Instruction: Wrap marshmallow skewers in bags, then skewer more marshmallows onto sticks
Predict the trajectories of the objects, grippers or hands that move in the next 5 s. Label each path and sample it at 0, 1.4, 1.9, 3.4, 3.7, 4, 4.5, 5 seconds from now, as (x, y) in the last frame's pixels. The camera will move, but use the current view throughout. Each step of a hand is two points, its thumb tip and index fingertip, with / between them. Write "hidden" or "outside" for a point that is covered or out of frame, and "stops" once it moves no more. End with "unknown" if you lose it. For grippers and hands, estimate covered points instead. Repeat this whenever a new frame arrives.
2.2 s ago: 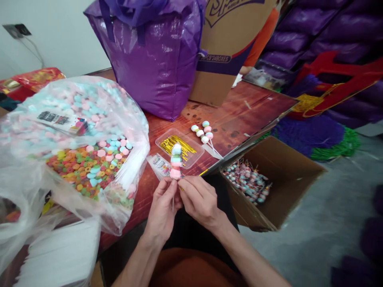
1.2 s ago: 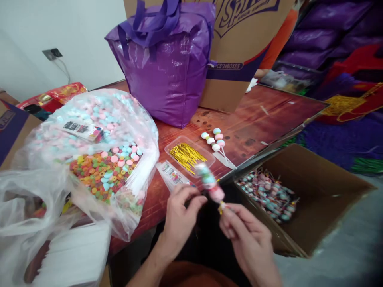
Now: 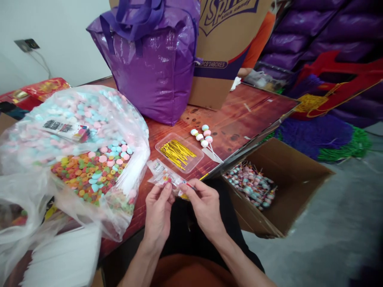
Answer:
pink and blue marshmallow skewer: (207, 133) (207, 131) (191, 176) (169, 178) (164, 178) (157, 175) (153, 176) (153, 173)
small clear printed bag: (175, 185) (159, 170) (158, 171) (169, 178) (165, 178) (163, 178) (155, 178) (155, 173)
left hand: (173, 185)/(171, 186) (151, 165)/(151, 169) (150, 168)/(150, 171) (175, 178)/(174, 176) (170, 178)/(171, 175) (171, 181)/(176, 181) (167, 188)/(170, 183) (156, 185)/(156, 194)
right hand: (182, 184)/(184, 194) (221, 143)/(216, 147) (217, 187)/(212, 191) (189, 193)/(187, 200) (189, 199)/(189, 208) (180, 197)/(180, 208) (170, 186)/(172, 207) (181, 156)/(181, 159)

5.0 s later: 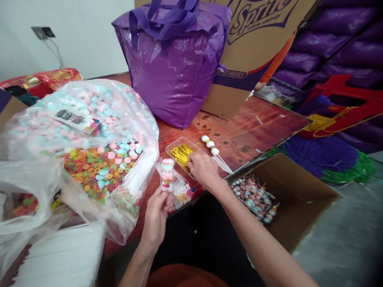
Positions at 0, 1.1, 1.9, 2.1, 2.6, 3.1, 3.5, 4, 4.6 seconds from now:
pink and blue marshmallow skewer: (168, 176) (182, 172) (188, 176) (191, 180) (195, 178) (184, 170) (184, 171) (190, 175) (196, 196)
small clear printed bag: (168, 177) (182, 173) (188, 177) (191, 180) (195, 178) (184, 170) (184, 171) (190, 175) (196, 196)
gold twist tie: hidden (172, 191) (184, 197) (187, 200) (188, 196) (183, 188) (185, 190) (187, 198) (199, 205)
left hand: (168, 189)/(167, 199) (176, 186)/(173, 185) (184, 195)/(179, 200) (191, 197)/(185, 201) (188, 193)/(188, 193) (190, 191)/(185, 190) (191, 192)/(186, 192) (183, 185)/(191, 188) (193, 195)/(207, 212)
right hand: (192, 161)/(190, 165) (180, 191)/(182, 199) (189, 192)/(189, 198) (188, 194)/(188, 198) (192, 194)/(194, 202) (196, 198)/(180, 192) (194, 194)/(185, 194) (196, 195)/(191, 200) (214, 200)/(209, 205)

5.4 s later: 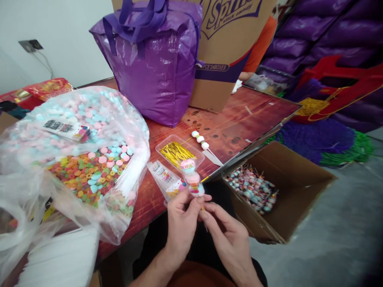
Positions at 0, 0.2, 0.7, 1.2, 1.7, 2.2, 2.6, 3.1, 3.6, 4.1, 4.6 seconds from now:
pink and blue marshmallow skewer: (193, 179) (194, 178) (259, 178) hidden hidden hidden hidden hidden hidden hidden hidden
white marshmallow skewer: (200, 140) (200, 140) (200, 140) (200, 140) (200, 140) (200, 140) (200, 140) (200, 140) (206, 136) (193, 178) (191, 188)
small clear printed bag: (193, 179) (194, 178) (259, 178) hidden hidden hidden hidden hidden hidden hidden hidden
small clear printed bag: (165, 179) (165, 179) (165, 179) (166, 177) (178, 190) (179, 190) (177, 188) (164, 174) (158, 168) (159, 172) (158, 178)
left hand: (203, 194)/(208, 196) (203, 197)/(205, 193) (167, 181)/(164, 177) (161, 179)/(164, 180) (171, 193)/(174, 197) (175, 184)/(173, 188) (170, 180)/(169, 184) (162, 170)/(159, 174) (154, 166)/(153, 170) (154, 168)/(152, 173) (153, 173)/(152, 174)
right hand: (204, 210)/(198, 211) (203, 208)/(199, 216) (252, 183)/(251, 184) (208, 192)/(204, 187) (183, 188)/(185, 195) (189, 188)/(190, 205) (188, 187)/(194, 206) (215, 161)/(210, 167) (214, 149)/(212, 152) (211, 193)/(207, 195) (214, 202)/(208, 204)

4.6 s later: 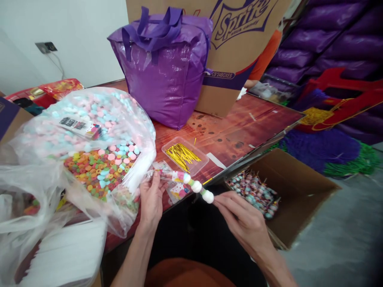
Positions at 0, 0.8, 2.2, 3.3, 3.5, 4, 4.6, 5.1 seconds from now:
white marshmallow skewer: (196, 187) (188, 189) (189, 190) (187, 191) (185, 191) stops
left hand: (160, 171)/(159, 172) (163, 173)/(164, 171) (166, 173)/(166, 174) (166, 173)/(166, 175) (165, 173)/(166, 173) (172, 173)/(171, 174) (169, 172)/(169, 174) (173, 172)/(173, 176)
right hand: (218, 201)/(212, 203) (207, 200)/(203, 205) (208, 199)/(205, 209) (206, 201)/(204, 211) (203, 201)/(201, 211) (201, 200)/(200, 212) (195, 204)/(195, 214) (200, 203)/(196, 206)

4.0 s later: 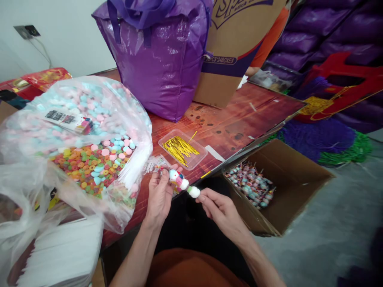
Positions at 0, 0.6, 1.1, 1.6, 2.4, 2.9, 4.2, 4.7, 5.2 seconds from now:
white marshmallow skewer: (183, 183) (180, 187) (181, 185) (177, 183) (179, 178) (178, 177) (173, 170) (170, 166) (167, 162)
left hand: (169, 168)/(168, 169) (165, 167)/(166, 168) (170, 167)/(170, 170) (171, 168)/(172, 169) (179, 170)/(182, 175) (179, 171)/(182, 177) (176, 167)/(178, 170) (179, 170)/(182, 173) (181, 174)/(187, 177)
right hand: (199, 195)/(198, 206) (193, 198)/(193, 209) (199, 197)/(194, 200) (191, 198)/(190, 207) (189, 189)/(189, 198) (190, 189)/(191, 201) (184, 194)/(184, 205) (184, 189)/(182, 200) (182, 192)/(183, 204)

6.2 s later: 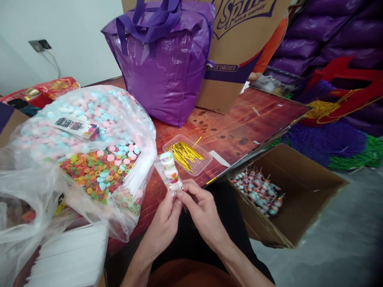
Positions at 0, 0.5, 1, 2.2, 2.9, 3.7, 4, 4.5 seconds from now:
white marshmallow skewer: (171, 172) (155, 176) (158, 169) (158, 166) (180, 169) (188, 173) (195, 175) (194, 167)
small clear printed bag: (171, 173) (155, 176) (158, 169) (158, 166) (180, 169) (188, 173) (195, 175) (194, 167)
gold twist tie: hidden hidden hidden (187, 154) (169, 184) (183, 191) (188, 193) (192, 186)
left hand: (185, 199)/(186, 186) (168, 194)/(176, 193) (161, 183)/(163, 194) (160, 180)/(159, 184) (178, 184)/(175, 189) (183, 187)/(182, 190) (188, 191)/(186, 189) (194, 189)/(188, 191)
right hand: (178, 189)/(178, 198) (168, 192)/(175, 214) (182, 154)/(181, 158) (187, 153)/(184, 157) (179, 187)/(182, 190) (185, 189)/(185, 192) (191, 191)/(189, 194) (199, 191)/(189, 193)

